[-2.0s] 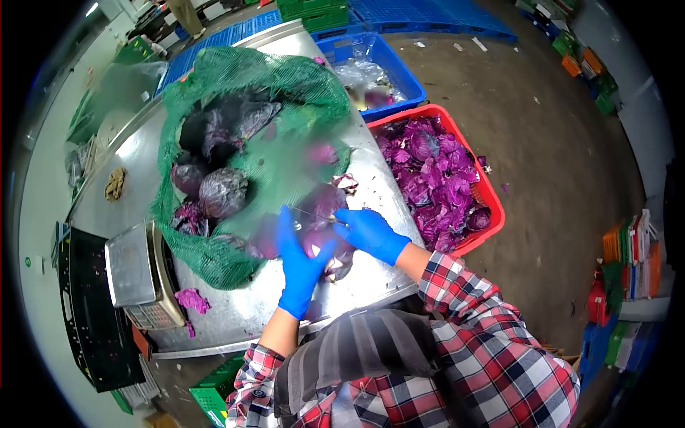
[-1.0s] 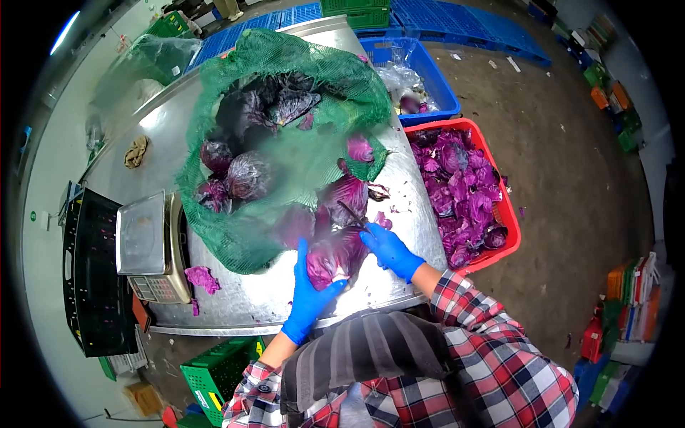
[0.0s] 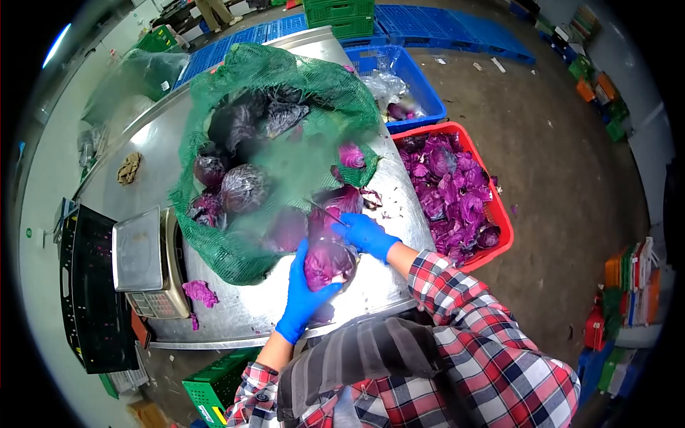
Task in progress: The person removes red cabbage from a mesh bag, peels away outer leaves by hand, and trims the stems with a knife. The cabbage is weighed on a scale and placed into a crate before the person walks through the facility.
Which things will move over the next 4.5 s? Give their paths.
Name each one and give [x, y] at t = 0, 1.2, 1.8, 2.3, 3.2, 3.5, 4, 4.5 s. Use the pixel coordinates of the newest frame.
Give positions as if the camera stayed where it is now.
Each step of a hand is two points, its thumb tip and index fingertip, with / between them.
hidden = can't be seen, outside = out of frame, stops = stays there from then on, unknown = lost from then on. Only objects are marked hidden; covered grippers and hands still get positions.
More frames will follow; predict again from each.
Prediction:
peeled bright red cabbage: [329, 264] [309, 277] [331, 245] [340, 253] [327, 275] [340, 287] [340, 279] [318, 299]
curved knife with wooden handle: [335, 218] hidden hidden hidden hidden hidden [342, 246] [345, 244]
dark purple outer cabbage leaf: hidden [359, 240] [395, 241] [395, 241] [395, 241] [395, 241] [395, 241] [426, 243]
rounded magenta cabbage leaf: hidden hidden hidden hidden [362, 250] [365, 264] [369, 286] [367, 256]
left hand: [342, 283]/[304, 243] [299, 275]/[283, 258] [349, 267]/[305, 226] [365, 274]/[312, 232] [342, 286]/[305, 257] [354, 296]/[340, 266] [348, 295]/[323, 262] [325, 321]/[304, 286]
right hand: [334, 224]/[338, 224] [369, 219]/[373, 211] [350, 247]/[353, 222] [359, 247]/[362, 217] [366, 247]/[376, 213] [332, 282]/[329, 257] [339, 256]/[345, 248] [371, 237]/[373, 230]

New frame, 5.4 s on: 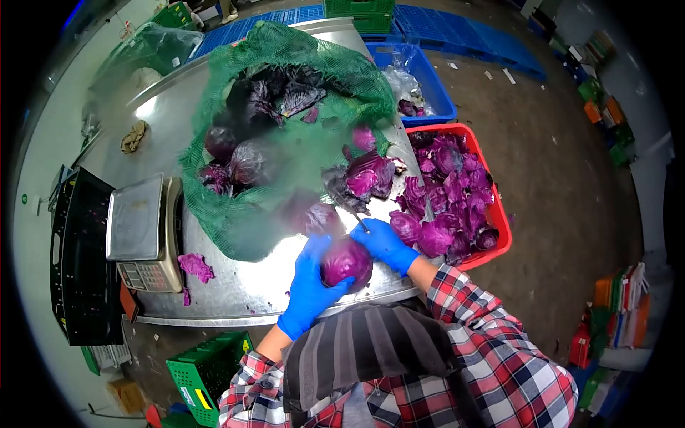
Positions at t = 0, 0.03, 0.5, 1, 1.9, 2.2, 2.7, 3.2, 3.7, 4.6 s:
peeled bright red cabbage: [346, 265] [346, 267] [320, 285] [299, 276] [258, 291] [184, 277] [127, 235] [127, 243] [127, 243] [147, 253]
curved knife with wooden handle: [361, 223] [361, 224] [357, 221] [401, 207] [293, 268] [228, 271] [247, 273] [255, 279] [203, 264] [146, 228]
large magenta cabbage leaf: hidden hidden [342, 254] [371, 242] [396, 208] stops
left hand: [344, 279]/[326, 243] [340, 281]/[322, 247] [321, 296]/[294, 266] [319, 290]/[309, 260] [248, 307]/[239, 283] [157, 290]/[170, 266] [143, 239]/[115, 225] [184, 295]/[156, 290] [167, 293]/[140, 290] [125, 260]/[151, 239]
right hand: [351, 232]/[354, 232] [350, 234]/[354, 237] [344, 232]/[345, 237] [387, 216]/[386, 217] [281, 276]/[273, 265] [220, 285]/[215, 280] [237, 280]/[239, 279] [253, 297]/[251, 291] [199, 277]/[200, 273] [141, 249]/[143, 226]

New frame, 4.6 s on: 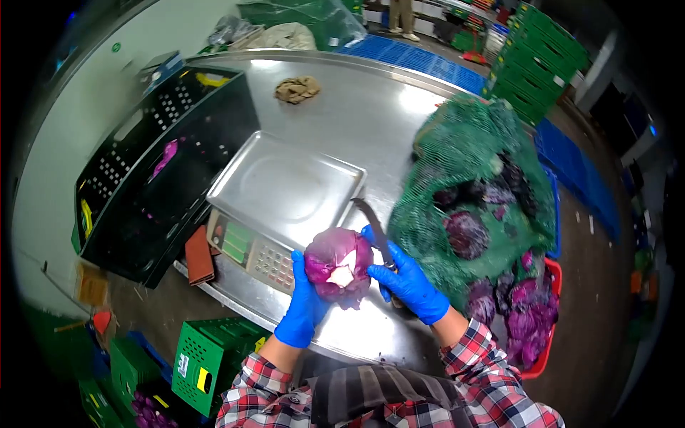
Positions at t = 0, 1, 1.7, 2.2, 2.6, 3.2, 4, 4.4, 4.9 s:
peeled bright red cabbage: [339, 264] [478, 343] [469, 337] [469, 340] [442, 348] [455, 338] [448, 344] [450, 344] [422, 338]
curved knife with wooden handle: [384, 248] [524, 352] hidden hidden [500, 318] [490, 331] [473, 351] [470, 346] [467, 339]
left hand: [291, 249]/[336, 243] [484, 334]/[483, 327] [477, 357]/[473, 313] [474, 361]/[480, 315] [457, 354]/[441, 322] [463, 358]/[463, 315] [451, 365]/[461, 322] [452, 364]/[462, 320] [437, 351]/[424, 316]
right hand: [367, 270]/[367, 236] [517, 358]/[508, 340] [490, 343]/[488, 330] [500, 327]/[488, 328] [491, 328]/[497, 318] [464, 351]/[473, 331] [469, 356]/[469, 350] [495, 344]/[505, 328] [457, 345]/[453, 335]

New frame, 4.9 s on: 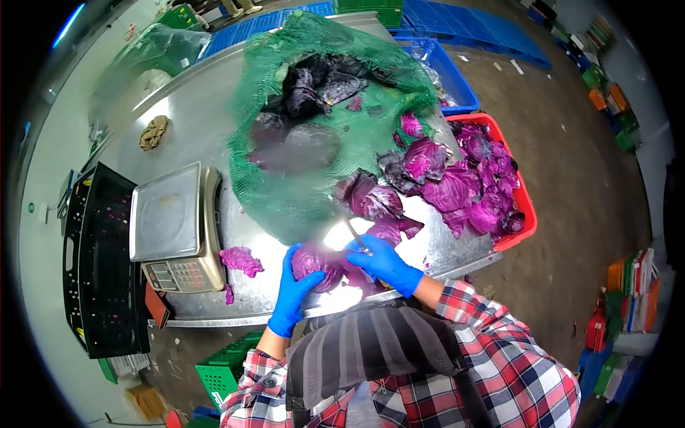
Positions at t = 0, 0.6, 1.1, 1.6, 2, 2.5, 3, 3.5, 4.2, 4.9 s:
peeled bright red cabbage: [317, 267] [157, 232] [173, 224] [173, 224] [173, 224] [174, 234] [239, 376] outside outside outside
curved knife with wooden handle: [361, 245] [415, 208] [365, 211] [302, 214] [219, 198] [171, 211] [235, 309] [304, 397] outside hidden
bright purple cabbage leaf: [383, 234] [394, 239] [393, 216] stops
left hand: [323, 274]/[300, 246] [171, 232]/[130, 228] [195, 260]/[181, 236] [272, 293]/[260, 276] [216, 288]/[202, 275] [163, 252]/[143, 247] [220, 413]/[212, 369] outside outside outside
right hand: [348, 257]/[345, 249] [404, 228]/[405, 217] [422, 179]/[420, 164] [299, 243]/[293, 225] [211, 213]/[210, 197] [162, 221]/[165, 212] [231, 323]/[227, 316] [306, 403]/[306, 402] outside outside

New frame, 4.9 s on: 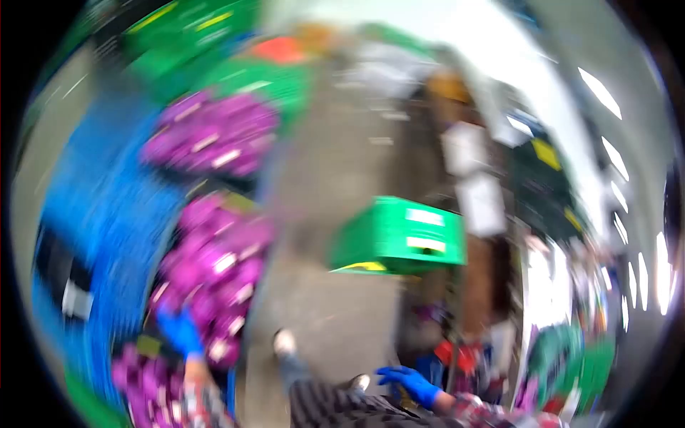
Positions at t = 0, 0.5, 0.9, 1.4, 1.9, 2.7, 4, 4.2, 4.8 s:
curved knife with wooden handle: hidden hidden outside hidden hidden hidden [533, 427] outside outside
dark unpeeled red cabbage: [550, 361] [550, 361] [550, 361] [551, 361] [540, 352] [550, 361] hidden hidden [516, 416]
bright purple cabbage leaf: [517, 397] [517, 397] [517, 397] [517, 397] outside hidden hidden hidden hidden

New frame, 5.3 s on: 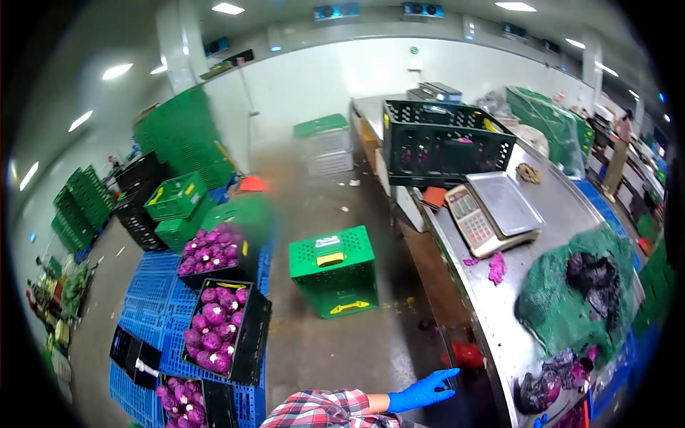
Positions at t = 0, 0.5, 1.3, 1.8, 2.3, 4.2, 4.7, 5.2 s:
left hand: [453, 392]/[458, 369] outside unknown
right hand: [538, 421]/[538, 418] outside unknown

